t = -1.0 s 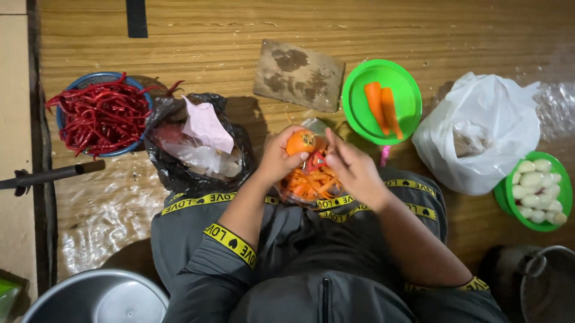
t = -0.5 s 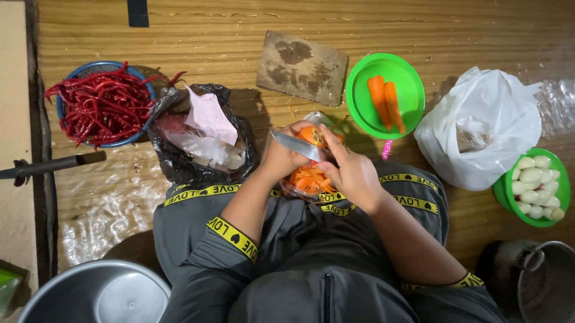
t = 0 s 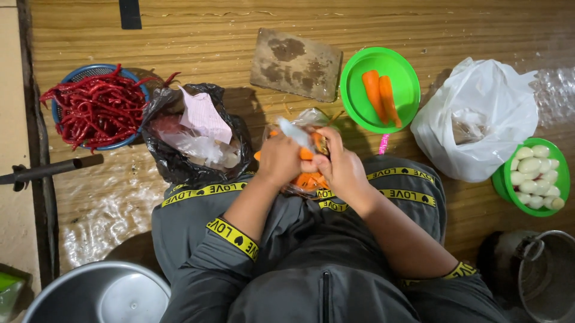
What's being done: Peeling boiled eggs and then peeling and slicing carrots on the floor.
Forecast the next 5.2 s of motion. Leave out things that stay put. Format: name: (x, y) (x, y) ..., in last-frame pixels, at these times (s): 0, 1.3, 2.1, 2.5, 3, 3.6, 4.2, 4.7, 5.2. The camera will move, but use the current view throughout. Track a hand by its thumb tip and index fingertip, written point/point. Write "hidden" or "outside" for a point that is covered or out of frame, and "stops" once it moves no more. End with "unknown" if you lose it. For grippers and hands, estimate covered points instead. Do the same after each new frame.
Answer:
peeled carrot: (292, 151) (259, 127) (272, 142) (265, 124) (367, 105) (371, 116) stops
kitchen knife: (302, 140) (298, 130) (307, 132) (309, 125) (383, 102) (329, 124) (306, 116) (330, 101) (300, 163)
left hand: (314, 160)/(305, 145) (223, 119)/(239, 115) (237, 128)/(251, 127) (245, 105)/(236, 109) (306, 146)/(302, 143) (316, 144)/(303, 135) (302, 148)/(301, 140) (310, 151)/(305, 118) (315, 167)/(310, 135)
right hand: (317, 157)/(320, 130) (312, 148)/(303, 136) (315, 132)/(302, 137) (314, 128)/(306, 145) (367, 126)/(377, 125) (326, 141)/(323, 143) (307, 139)/(318, 131) (310, 146)/(316, 110) (319, 176)/(318, 136)

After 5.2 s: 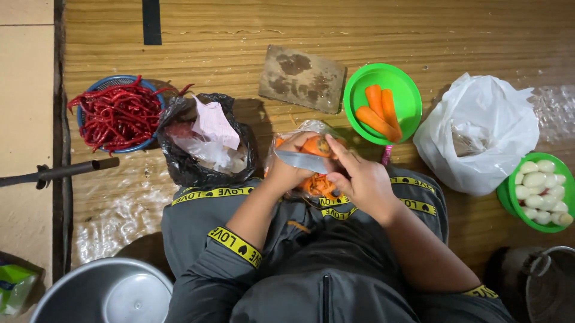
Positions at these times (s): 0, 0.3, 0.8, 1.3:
kitchen knife: (310, 163) (309, 165) (313, 158) (315, 152)
carrot with dark stem end: (314, 147) (305, 154) (302, 164) (302, 169)
left hand: (324, 169)/(320, 139) (325, 174)/(322, 139) (327, 178)/(321, 158) (328, 180)/(321, 161)
right hand: (328, 176)/(327, 138) (324, 181)/(327, 138) (326, 176)/(334, 142) (328, 168)/(337, 148)

